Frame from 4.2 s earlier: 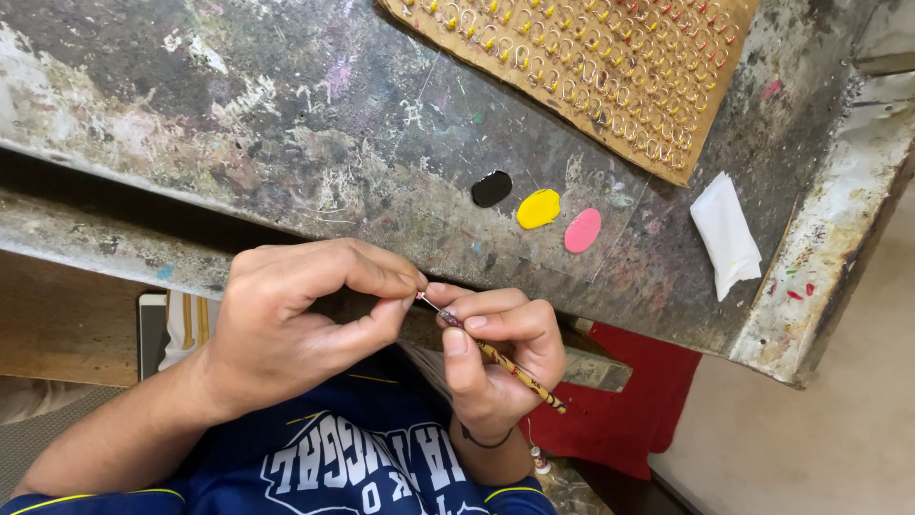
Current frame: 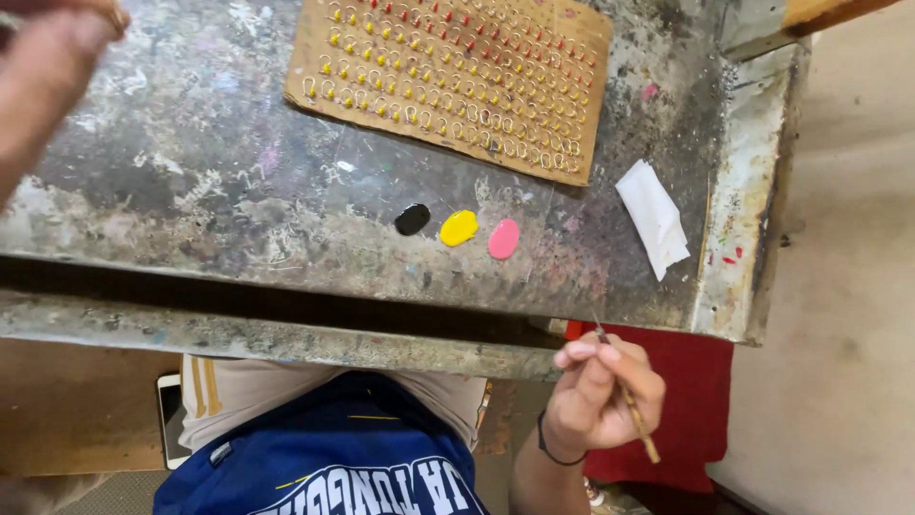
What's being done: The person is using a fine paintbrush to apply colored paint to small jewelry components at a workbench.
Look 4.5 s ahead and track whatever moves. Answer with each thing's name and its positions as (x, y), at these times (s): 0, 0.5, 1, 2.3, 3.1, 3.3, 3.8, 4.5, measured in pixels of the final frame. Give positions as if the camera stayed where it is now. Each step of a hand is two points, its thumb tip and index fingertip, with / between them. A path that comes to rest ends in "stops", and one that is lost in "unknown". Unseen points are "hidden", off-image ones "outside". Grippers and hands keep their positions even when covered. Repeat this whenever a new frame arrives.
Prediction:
fine paintbrush with patterned handle: (629, 401) (496, 373) (486, 381) (561, 271) (558, 265) (570, 283) (450, 363) (439, 357)
small metal jewelry piece: (120, 20) (430, 344) (439, 384) (359, 318) stops
left hand: (131, 37)/(160, 50) (419, 344)/(425, 340) (431, 377)/(446, 371) (350, 318)/(346, 325) (351, 314)/(346, 321) (348, 317)/(341, 324) stops
right hand: (602, 362)/(603, 355) (444, 362)/(455, 341) (444, 387)/(451, 372) (529, 252)/(532, 248) (531, 247)/(535, 245) (544, 271)/(555, 272) (407, 339)/(431, 343) (396, 335)/(420, 342)

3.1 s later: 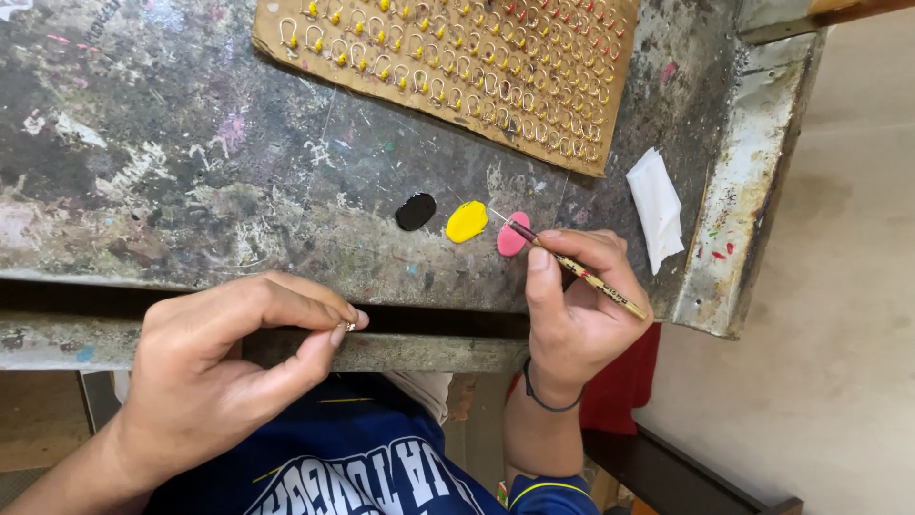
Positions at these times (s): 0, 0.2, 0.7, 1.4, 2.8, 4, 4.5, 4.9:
fine paintbrush with patterned handle: (572, 267) (584, 288) (453, 377) (441, 371) (442, 371) (565, 280) (530, 403) (440, 370)
right hand: (542, 245)/(547, 242) (557, 274)/(567, 274) (403, 350)/(432, 354) (391, 346)/(419, 353) (391, 346)/(417, 352) (527, 246)/(526, 249) (492, 370)/(505, 359) (388, 349)/(414, 352)

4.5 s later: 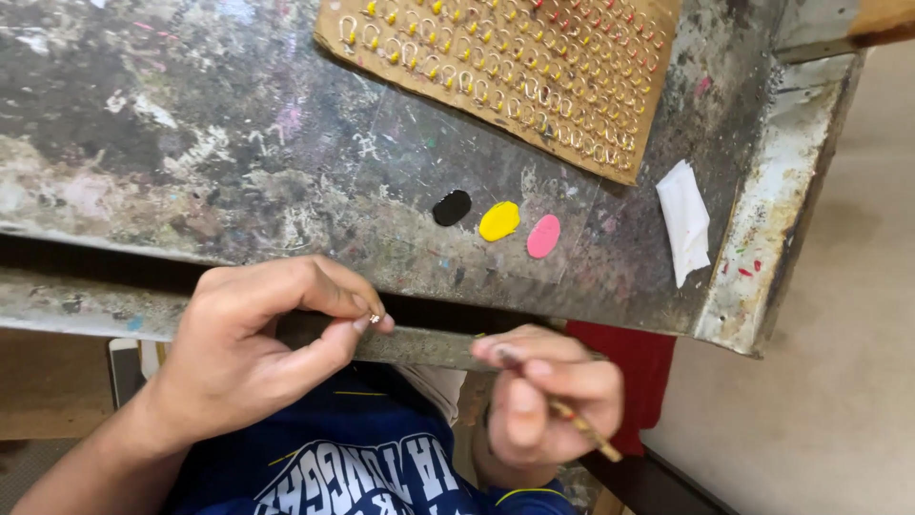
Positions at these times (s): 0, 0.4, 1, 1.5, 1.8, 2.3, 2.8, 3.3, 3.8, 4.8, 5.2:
fine paintbrush with patterned handle: (558, 406) (469, 369) (469, 365) (681, 348) (701, 308) (728, 345) (614, 303) (610, 301) (606, 304) (478, 367) (475, 367)
left hand: (363, 318)/(356, 329) (366, 315)/(357, 329) (365, 317)/(359, 331) (360, 313)/(368, 325) (368, 318)/(359, 328) (363, 319)/(358, 328) (367, 324)/(357, 333) (367, 324)/(357, 333) (368, 324)/(355, 333) (383, 323)/(375, 326) (382, 323)/(375, 326)
right hand: (521, 371)/(534, 362) (419, 344)/(444, 350) (415, 342)/(439, 345) (668, 300)/(675, 318) (692, 269)/(703, 278) (692, 299)/(701, 299) (586, 274)/(591, 279) (581, 273)/(586, 276) (579, 273)/(585, 279) (434, 346)/(457, 351) (430, 345)/(453, 347)

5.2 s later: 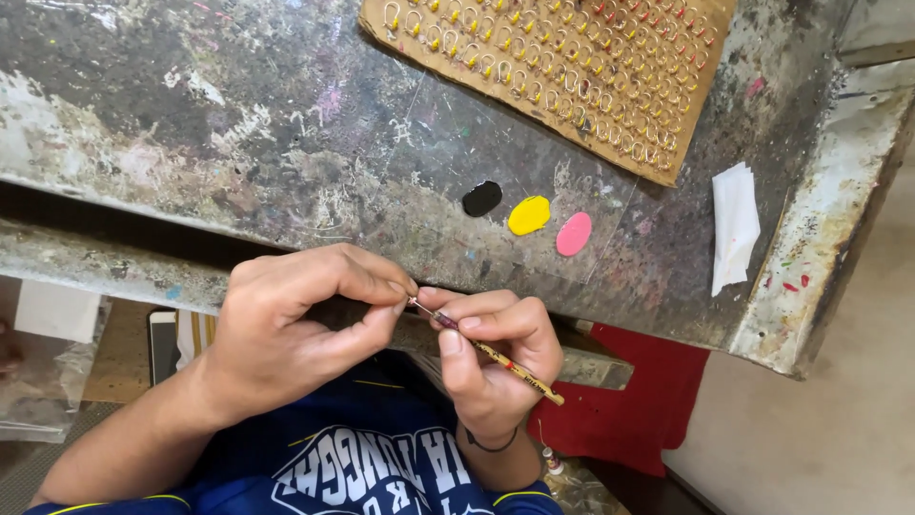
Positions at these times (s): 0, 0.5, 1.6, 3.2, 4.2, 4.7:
fine paintbrush with patterned handle: (493, 355) (491, 355) (489, 356) (513, 375) (563, 375) (737, 296)
folded white tissue: (735, 226) (735, 226) (735, 226) (735, 226) (735, 226) (756, 215)
right hand: (449, 329)/(472, 332) (447, 329)/(471, 333) (446, 333)/(468, 336) (465, 353)/(484, 354) (523, 345)/(549, 351) (731, 264)/(745, 268)

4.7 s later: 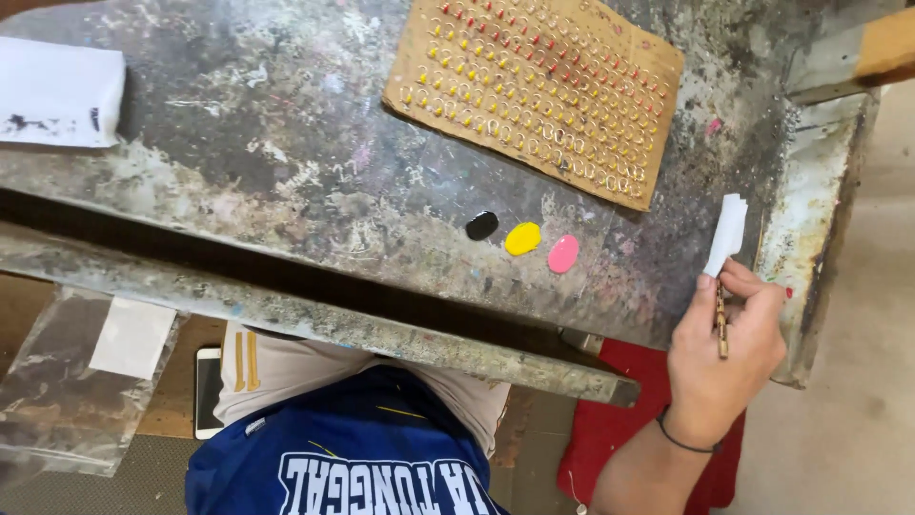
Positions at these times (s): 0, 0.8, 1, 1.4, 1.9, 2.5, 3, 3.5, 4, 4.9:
fine paintbrush with patterned handle: (721, 309) (702, 391) (690, 399) (668, 399) (637, 343) (572, 291) (563, 283) (650, 325) (709, 327) (609, 289)
folded white tissue: (728, 236) (718, 248) (718, 248) (718, 248) (718, 248) (718, 248) (718, 248) (718, 248) (720, 237) (705, 241)
small metal jewelry piece: hidden hidden hidden (222, 0) (420, 313) (418, 319) (416, 321) stops
right hand: (712, 280)/(724, 283) (689, 356)/(696, 358) (678, 366)/(683, 366) (652, 368)/(659, 367) (599, 311)/(606, 311) (541, 265)/(543, 268) (533, 259)/(534, 260) (624, 290)/(635, 289) (704, 298)/(716, 307) (575, 262)/(578, 262)

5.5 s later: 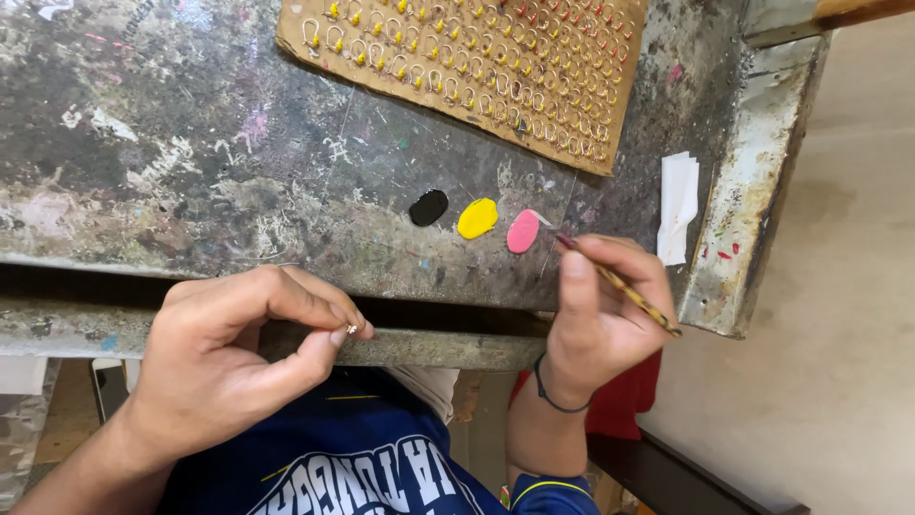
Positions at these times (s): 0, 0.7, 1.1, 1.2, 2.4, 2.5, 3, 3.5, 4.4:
fine paintbrush with patterned handle: (612, 278) (666, 307) (478, 385) (472, 382) (447, 376) stops
folded white tissue: (678, 207) (643, 238) (639, 250) stops
right hand: (588, 251)/(599, 247) (644, 266)/(658, 260) (438, 363)/(460, 359) (426, 359)/(454, 359) (400, 356)/(426, 357) stops

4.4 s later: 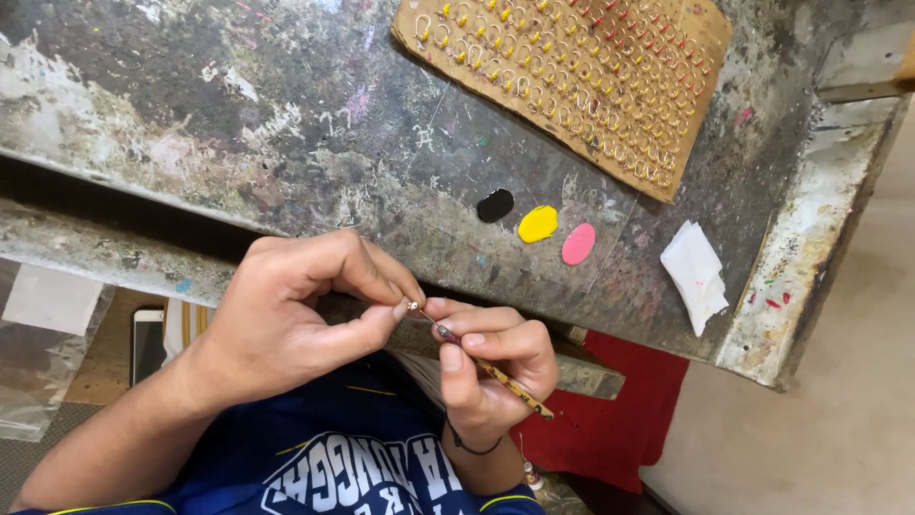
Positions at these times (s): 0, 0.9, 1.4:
fine paintbrush with patterned handle: (490, 370) (491, 368) (736, 360)
right hand: (451, 343)/(476, 348) (455, 341)/(479, 346) (726, 308)/(731, 328)

